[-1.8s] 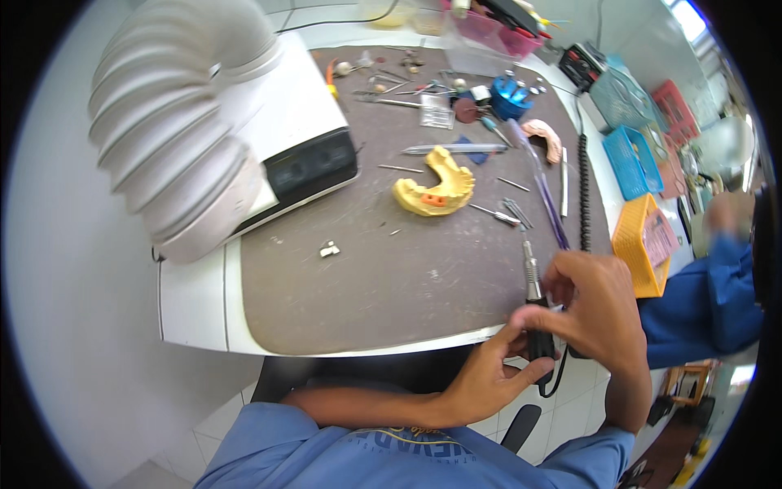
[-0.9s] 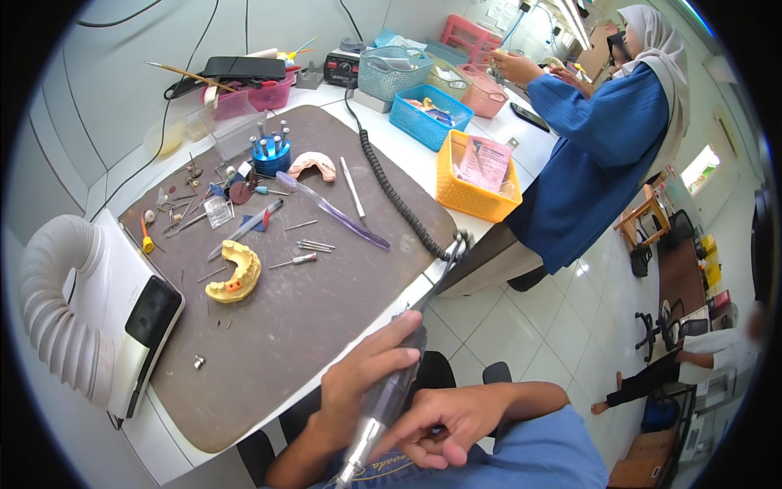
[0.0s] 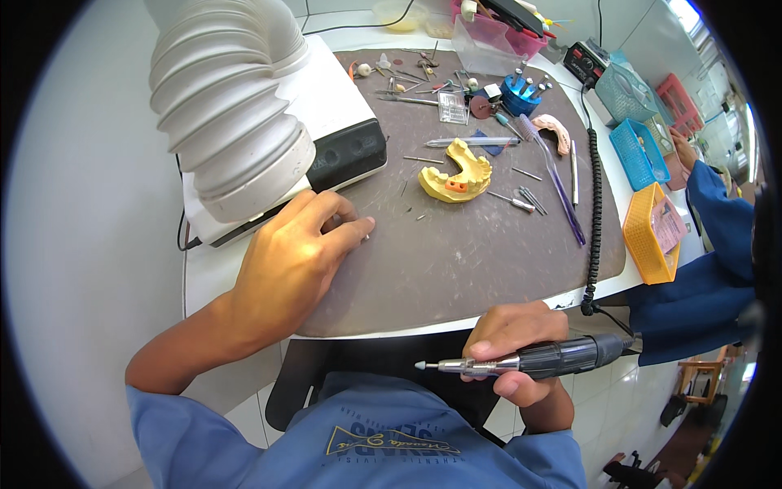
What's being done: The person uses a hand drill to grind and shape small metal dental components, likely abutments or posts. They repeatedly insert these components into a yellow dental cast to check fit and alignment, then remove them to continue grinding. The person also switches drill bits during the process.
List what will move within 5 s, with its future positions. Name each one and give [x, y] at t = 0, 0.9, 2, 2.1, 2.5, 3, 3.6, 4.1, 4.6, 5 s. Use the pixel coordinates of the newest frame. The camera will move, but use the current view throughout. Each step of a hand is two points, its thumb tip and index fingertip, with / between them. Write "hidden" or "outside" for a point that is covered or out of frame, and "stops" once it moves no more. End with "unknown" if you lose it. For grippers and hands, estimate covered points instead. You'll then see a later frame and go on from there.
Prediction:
black and silver rotary hand drill: [533, 361] [522, 337] [505, 336] stops
small metal dental bridge piece: [365, 236] [440, 250] [436, 263] [436, 262] [435, 262] [435, 265] stops
left hand: [344, 244]/[365, 222] [435, 246]/[450, 253] [430, 264]/[444, 268] [432, 262]/[446, 268] [432, 260]/[446, 268] [429, 264]/[441, 272] stops
right hand: [490, 386]/[469, 349] [463, 298]/[501, 277] [443, 304]/[477, 286] [443, 306]/[476, 286] [444, 305]/[475, 284] stops

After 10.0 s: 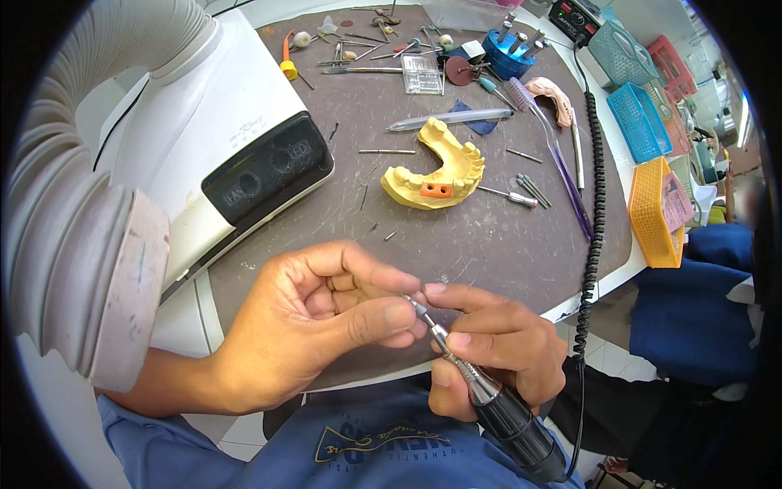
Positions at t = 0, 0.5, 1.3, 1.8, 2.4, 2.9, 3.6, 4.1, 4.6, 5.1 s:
left hand: [394, 309]/[401, 287] [388, 298]/[397, 284] [395, 303]/[392, 294] [388, 284]/[379, 292] [400, 317]/[412, 278] [404, 326]/[420, 292] [402, 322]/[411, 294] [402, 319]/[414, 295] [404, 318]/[412, 289] [407, 331]/[414, 296]
right hand: [425, 353]/[456, 330] [425, 357]/[461, 330] [428, 360]/[463, 334] [426, 363]/[465, 339] [420, 370]/[461, 345] [429, 371]/[470, 346] [421, 367]/[459, 340] [417, 365]/[455, 338] [413, 368]/[452, 338] [413, 367]/[452, 331]

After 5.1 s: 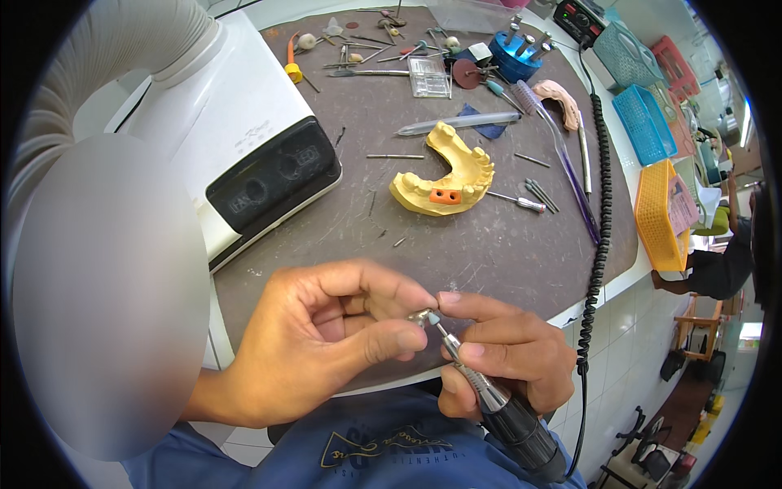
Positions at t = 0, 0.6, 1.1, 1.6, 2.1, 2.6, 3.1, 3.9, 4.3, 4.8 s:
small metal dental bridge piece: [422, 317] [417, 314] [419, 314] [425, 315] [423, 309] [422, 311] [420, 309] [402, 302] [418, 304] [416, 306]
left hand: [416, 339]/[423, 303] [418, 339]/[423, 298] [418, 335]/[424, 298] [412, 325]/[423, 301] [409, 309]/[420, 293] [410, 320]/[419, 296] [415, 330]/[422, 296] [396, 317]/[409, 278] [397, 313]/[417, 274] [398, 311]/[408, 281]
right hand: [422, 375]/[462, 339] [424, 369]/[461, 341] [426, 364]/[461, 336] [429, 368]/[462, 342] [429, 362]/[461, 339] [428, 359]/[460, 337] [430, 358]/[462, 336] [416, 378]/[452, 349] [434, 370]/[472, 348] [432, 359]/[469, 341]

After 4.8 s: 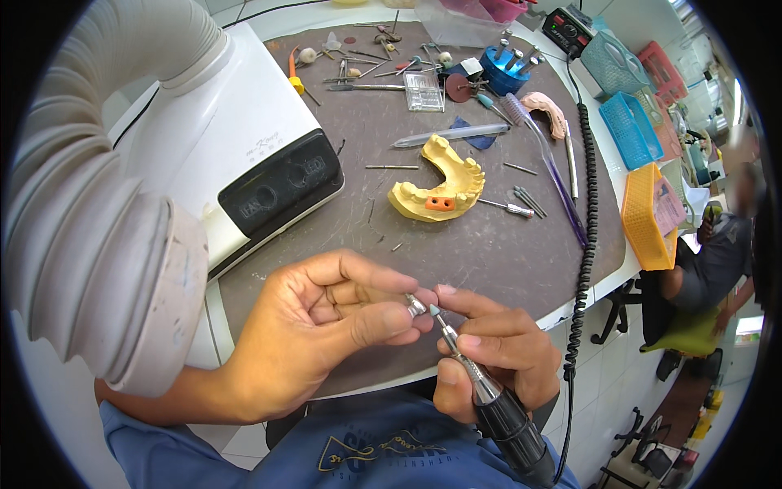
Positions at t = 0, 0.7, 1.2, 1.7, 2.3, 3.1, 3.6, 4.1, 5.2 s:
right hand: [430, 355]/[465, 335] [420, 351]/[453, 332] [421, 351]/[451, 331] [421, 353]/[450, 335] [423, 350]/[451, 331] [420, 349]/[449, 329] [423, 350]/[452, 329] [426, 353]/[459, 330] [426, 351]/[453, 325]

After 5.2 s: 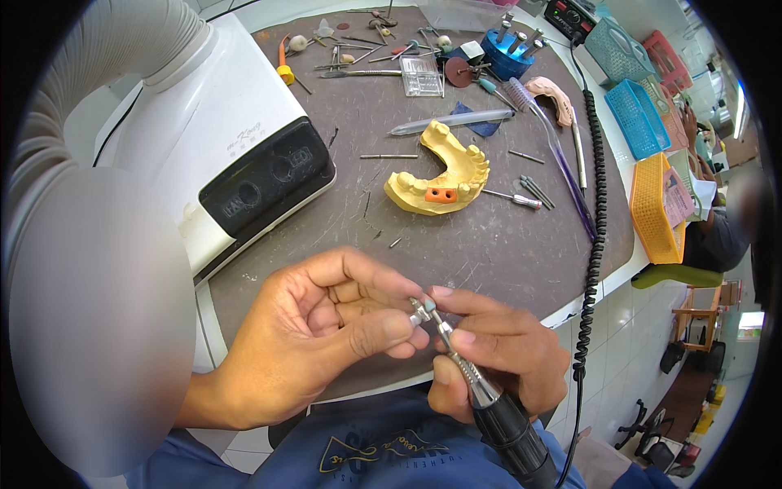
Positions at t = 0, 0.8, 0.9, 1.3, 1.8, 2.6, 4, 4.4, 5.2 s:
black and silver rotary hand drill: [491, 406] [492, 411] [491, 409] [492, 411] [489, 413] [489, 411] [512, 402] [518, 408] [505, 417]
left hand: [396, 320]/[403, 289] [396, 317]/[403, 285] [396, 315]/[401, 285] [396, 314]/[401, 286] [397, 315]/[401, 286] [396, 314]/[401, 286] [396, 317]/[400, 283] [393, 316]/[410, 286] [386, 299]/[412, 269]
right hand: [426, 356]/[454, 330] [419, 370]/[453, 340] [419, 370]/[452, 340] [421, 365]/[453, 341] [419, 365]/[451, 337] [420, 367]/[451, 338] [433, 361]/[470, 331] [434, 375]/[476, 343] [423, 382]/[460, 353]

